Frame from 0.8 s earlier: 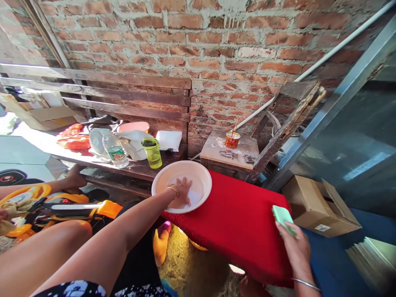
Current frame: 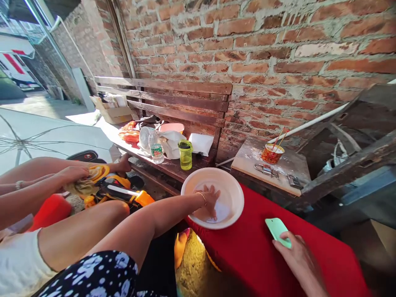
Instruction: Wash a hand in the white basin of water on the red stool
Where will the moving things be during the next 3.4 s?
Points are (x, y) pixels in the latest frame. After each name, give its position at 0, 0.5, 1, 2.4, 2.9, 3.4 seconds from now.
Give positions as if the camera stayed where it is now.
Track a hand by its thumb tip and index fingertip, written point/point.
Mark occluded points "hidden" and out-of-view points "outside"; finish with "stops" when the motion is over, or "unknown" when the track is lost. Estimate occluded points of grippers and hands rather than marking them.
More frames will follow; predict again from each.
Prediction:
mint green scrub brush: (278, 232) (261, 196) (328, 251) outside outside (237, 276)
right hand: (275, 237)/(278, 238) (259, 203)/(258, 198) (321, 253)/(321, 254) outside outside (243, 296)/(239, 277)

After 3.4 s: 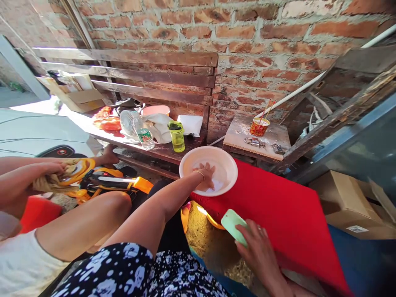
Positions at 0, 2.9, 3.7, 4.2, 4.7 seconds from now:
mint green scrub brush: (235, 226) hidden (326, 215) (242, 167) (312, 204)

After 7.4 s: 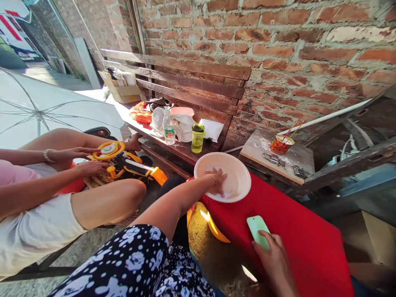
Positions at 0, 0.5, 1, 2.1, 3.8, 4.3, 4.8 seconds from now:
mint green scrub brush: (259, 231) (267, 237) (338, 294) (254, 226) (251, 209) (260, 200) (269, 192)
right hand: (255, 239)/(255, 231) (266, 247)/(265, 240) outside (255, 241)/(254, 231) (248, 214)/(250, 211) (260, 204)/(262, 204) (266, 194)/(267, 194)

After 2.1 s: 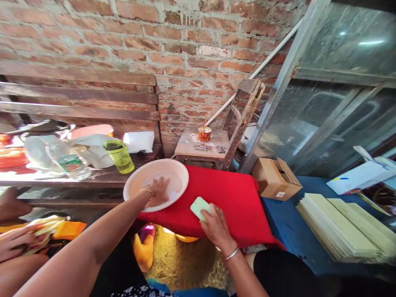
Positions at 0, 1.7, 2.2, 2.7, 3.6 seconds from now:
mint green scrub brush: (201, 209) (195, 197) (201, 185) (207, 174) hidden
right hand: (205, 220)/(203, 213) (193, 202)/(196, 198) (201, 188)/(205, 187) (205, 177)/(207, 177) unknown

